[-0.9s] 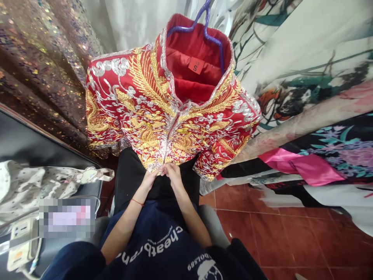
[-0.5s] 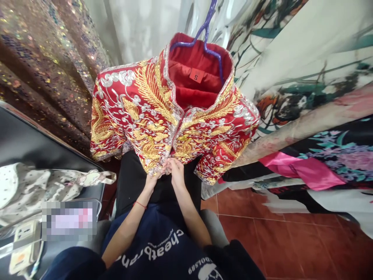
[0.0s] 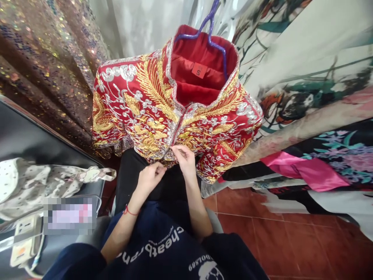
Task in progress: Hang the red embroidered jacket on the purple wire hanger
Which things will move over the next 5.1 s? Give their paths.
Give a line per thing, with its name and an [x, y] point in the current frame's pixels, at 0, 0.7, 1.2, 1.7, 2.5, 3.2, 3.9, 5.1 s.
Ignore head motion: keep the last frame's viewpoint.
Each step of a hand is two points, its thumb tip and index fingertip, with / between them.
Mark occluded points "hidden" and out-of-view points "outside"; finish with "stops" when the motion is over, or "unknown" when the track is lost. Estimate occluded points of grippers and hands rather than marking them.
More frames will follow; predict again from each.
red embroidered jacket: [178, 121] [174, 123] [174, 122] [174, 121] [175, 116] [178, 111] [172, 113] [176, 117]
left hand: [165, 169]/[162, 172] [167, 154]/[168, 151] [168, 155]/[169, 155] [169, 151]/[166, 155] [181, 99]/[179, 98] [159, 64]/[152, 60] [127, 73]/[121, 66] [108, 83]/[99, 85]
right hand: [173, 148]/[171, 150] [172, 140]/[169, 143] [181, 120]/[176, 124] [178, 115]/[174, 122] [179, 107]/[179, 124] [206, 93]/[209, 78] [223, 96]/[236, 69] [238, 103]/[239, 99]

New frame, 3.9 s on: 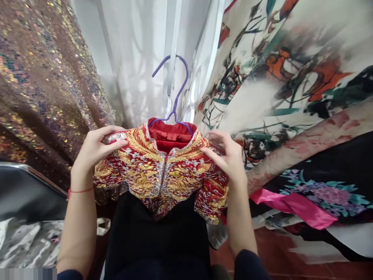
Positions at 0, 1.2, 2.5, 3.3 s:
left hand: [129, 140]/[126, 134] [115, 147]/[109, 148] [138, 142]/[121, 149] [139, 141]/[123, 148]
right hand: [201, 150]/[206, 132] [216, 150]/[218, 146] [166, 162]/[193, 148] [201, 162]/[218, 150]

